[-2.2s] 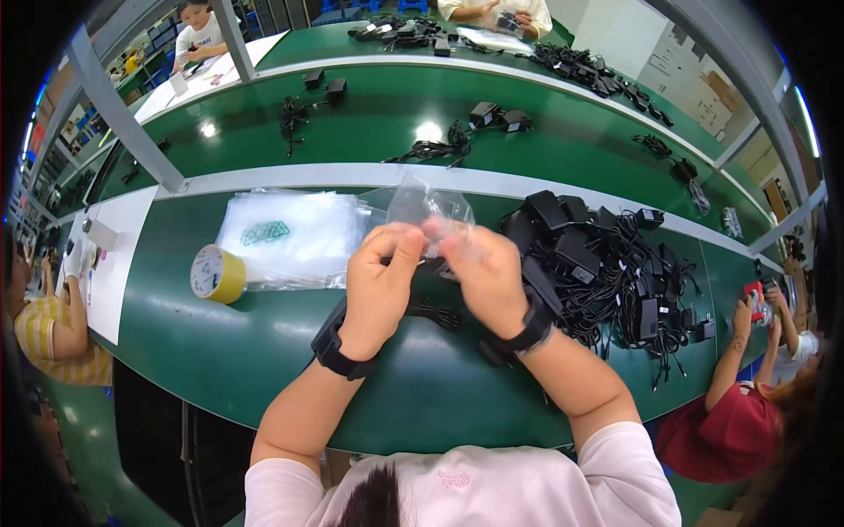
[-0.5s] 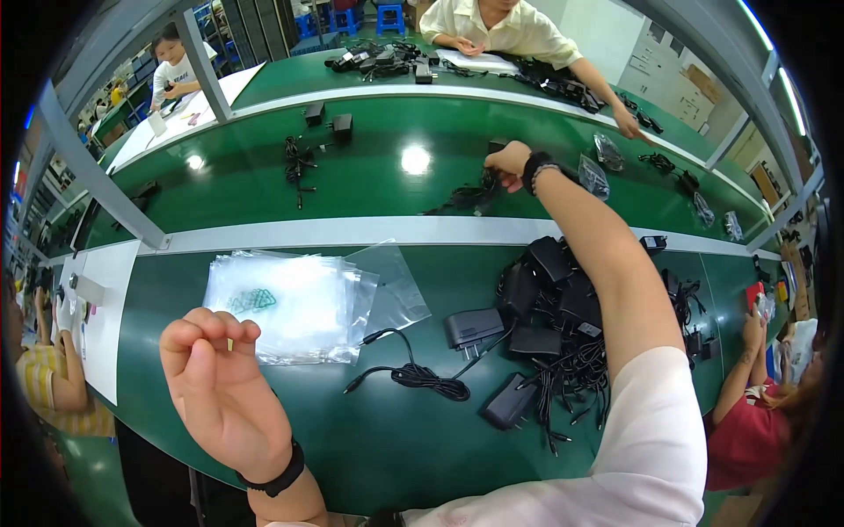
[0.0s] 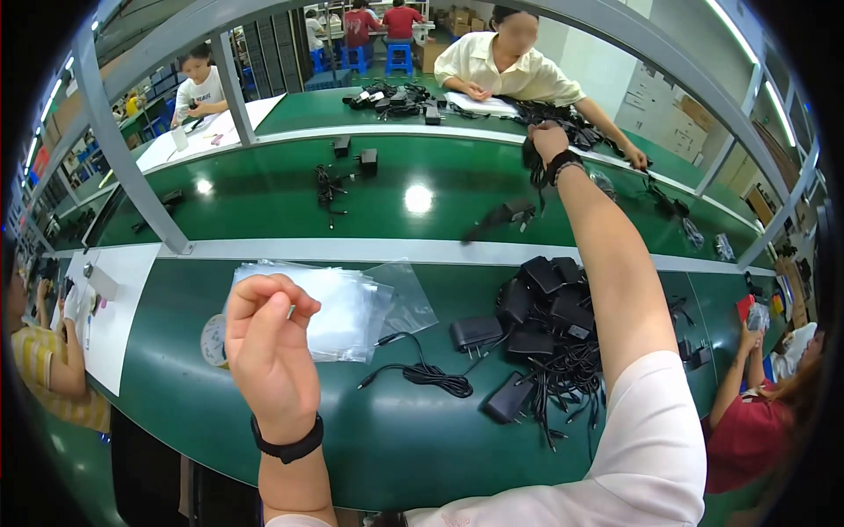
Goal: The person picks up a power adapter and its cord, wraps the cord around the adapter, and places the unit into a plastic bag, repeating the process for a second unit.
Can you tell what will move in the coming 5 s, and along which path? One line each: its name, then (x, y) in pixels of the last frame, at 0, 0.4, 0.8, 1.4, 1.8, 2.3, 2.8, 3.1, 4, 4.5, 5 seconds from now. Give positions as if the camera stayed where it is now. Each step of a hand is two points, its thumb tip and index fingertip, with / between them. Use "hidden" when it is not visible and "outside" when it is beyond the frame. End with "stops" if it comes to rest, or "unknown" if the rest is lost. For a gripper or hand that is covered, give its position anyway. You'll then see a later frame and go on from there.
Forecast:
black power adapter with cord: (534, 148) (425, 156) (298, 290) (411, 307) (417, 318) (400, 351) (415, 322) (450, 339) (413, 320) (445, 338) (446, 333)
left hand: (274, 298)/(274, 287) (346, 269)/(390, 268) (277, 267)/(309, 247) (430, 304)/(424, 286) (448, 325)/(434, 295) (436, 345)/(409, 310) (438, 335)/(429, 312) (472, 349)/(450, 321) (442, 323)/(430, 307) (463, 348)/(456, 321) (445, 334)/(442, 311)
right hand: (543, 120)/(548, 122) (480, 136)/(484, 144) (470, 387)/(449, 352) (445, 325)/(428, 279) (450, 341)/(441, 277) (469, 331)/(441, 343) (469, 333)/(459, 338) (479, 316)/(455, 298) (473, 330)/(466, 285) (473, 320)/(446, 309) (479, 346)/(464, 308)

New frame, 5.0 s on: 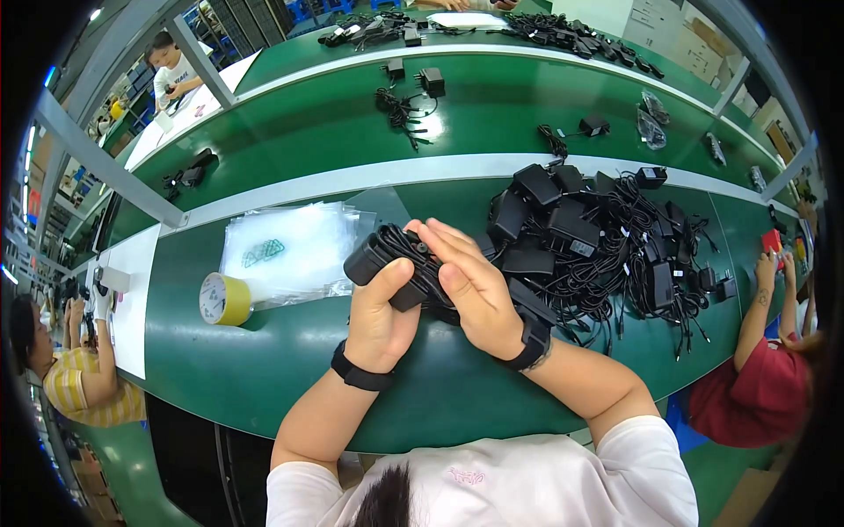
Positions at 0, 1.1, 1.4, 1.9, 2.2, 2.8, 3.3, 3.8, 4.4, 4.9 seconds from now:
black power adapter with cord: (386, 261) (482, 194) (487, 189) (480, 189) (482, 190) (475, 184) (437, 225) (484, 211) (505, 255) (498, 295)
clear plastic bag: hidden hidden hidden (295, 248) (294, 248) (292, 250) (366, 281) (424, 273) (473, 294) (468, 268)
left hand: (406, 261)/(405, 236) (356, 259)/(328, 227) (295, 258)/(287, 260) (286, 259)/(288, 245) (282, 255)/(272, 250) (260, 273)/(257, 273) (366, 286)/(342, 302) (414, 260)/(400, 279) (475, 290)/(476, 292) (456, 251)/(448, 251)
right hand: (443, 272)/(427, 230) (484, 213)/(493, 175) (504, 198)/(506, 162) (494, 200)/(501, 161) (495, 199)/(506, 160) (489, 198)/(496, 157) (474, 216)/(446, 221) (518, 215)/(488, 208) (539, 263)/(525, 247) (504, 319)/(515, 266)

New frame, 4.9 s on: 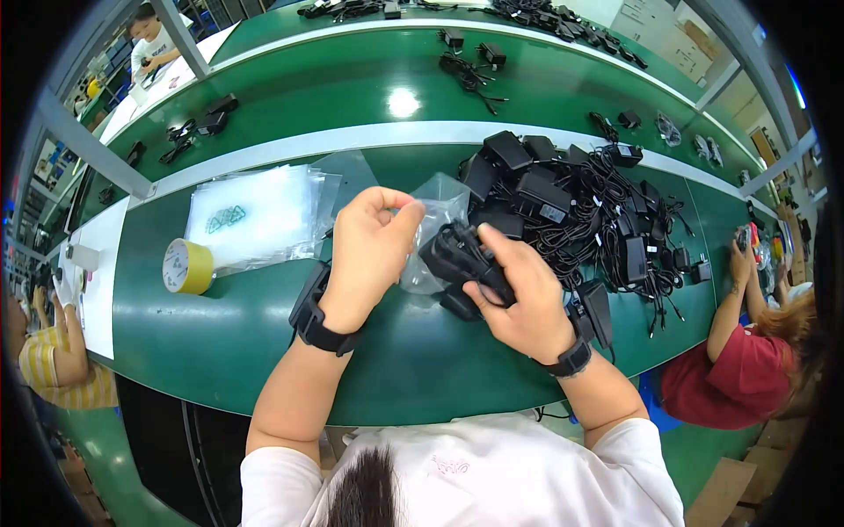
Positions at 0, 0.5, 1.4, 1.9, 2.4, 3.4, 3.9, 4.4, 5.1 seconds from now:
black power adapter with cord: (464, 260) (438, 173) (395, 143) (382, 190) (352, 215) (338, 220) (344, 224) (377, 214) (390, 229)
clear plastic bag: (433, 231) (429, 160) (376, 124) (380, 195) (377, 218) (374, 197) (388, 180) (380, 200) (389, 222)
left hand: (421, 214)/(413, 214) (449, 230)/(439, 225) (448, 214)/(437, 183) (333, 174)/(339, 160) (356, 224)/(352, 196) (323, 222)/(314, 193) (327, 234)/(314, 199) (352, 229)/(333, 193) (331, 217)/(335, 206)
right hand: (470, 285)/(482, 229) (456, 194)/(457, 170) (384, 173)/(403, 116) (365, 206)/(382, 152) (361, 229)/(358, 183) (393, 169)/(393, 167) (365, 195)/(338, 184) (367, 214)/(360, 204) (370, 223)/(359, 198)

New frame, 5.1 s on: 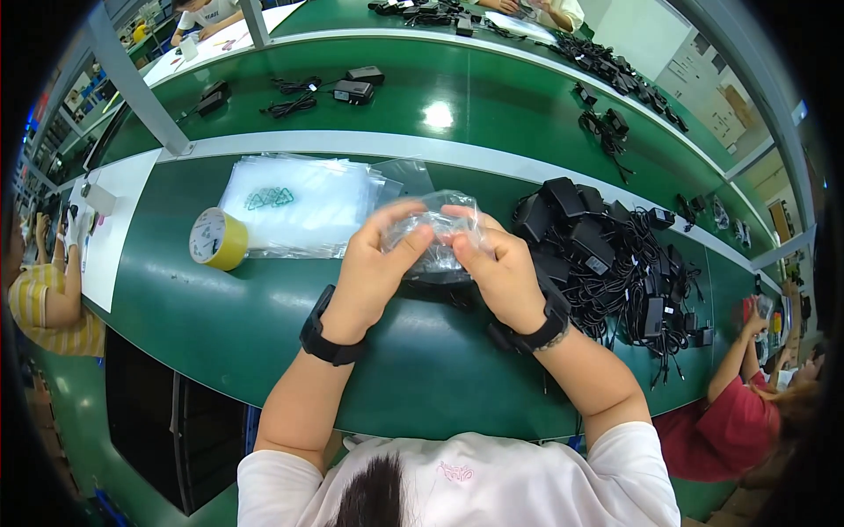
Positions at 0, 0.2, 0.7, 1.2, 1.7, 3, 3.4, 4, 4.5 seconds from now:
black power adapter with cord: (433, 245) (433, 265) (520, 104) (554, 123) stops
clear plastic bag: (433, 237) (433, 261) (517, 104) (554, 123) stops
black power adapter with cord: (365, 75) (365, 75) (365, 75) (319, 40) outside (304, 174) (451, 207) (451, 207) (483, 206)
left hand: (417, 226)/(419, 215) (416, 224)/(420, 227) (355, 225)/(339, 209) (356, 223)/(349, 207) (355, 222)/(345, 206) (301, 151)/(307, 115) (491, 220)/(472, 180) (501, 218)/(479, 178) (501, 225)/(477, 188)
right hand: (456, 242)/(445, 214) (461, 267)/(452, 205) (506, 103)/(503, 96) (390, 77)/(386, 48) (431, 46)/(426, 25) (492, 249)/(487, 203) (506, 222)/(512, 182) (498, 235)/(522, 189) (501, 232)/(533, 185)

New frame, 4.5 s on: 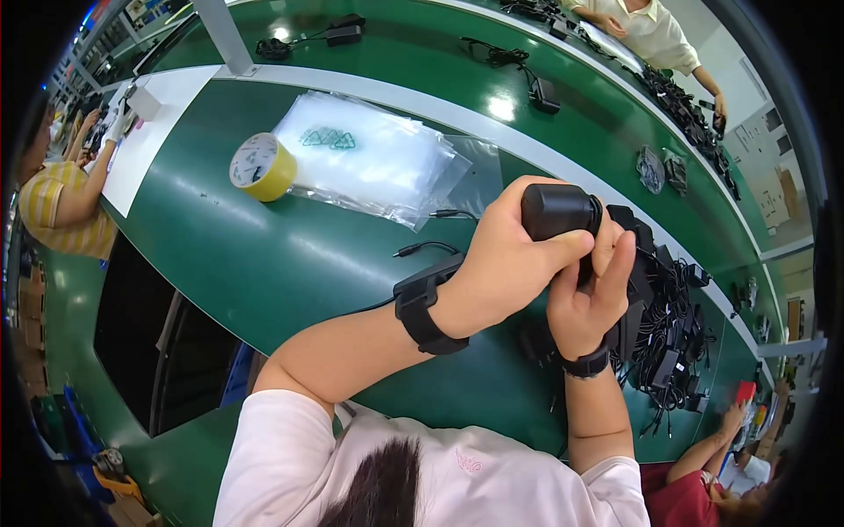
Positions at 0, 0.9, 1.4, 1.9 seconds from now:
black power adapter with cord: (559, 215) (553, 188) (575, 213) (608, 228)
left hand: (584, 242)/(567, 195) (549, 210)/(524, 154) (558, 242)/(543, 182) (576, 237)/(560, 166)
right hand: (575, 247)/(631, 213) (576, 272)/(636, 194) (559, 233)/(535, 205) (574, 263)/(604, 204)

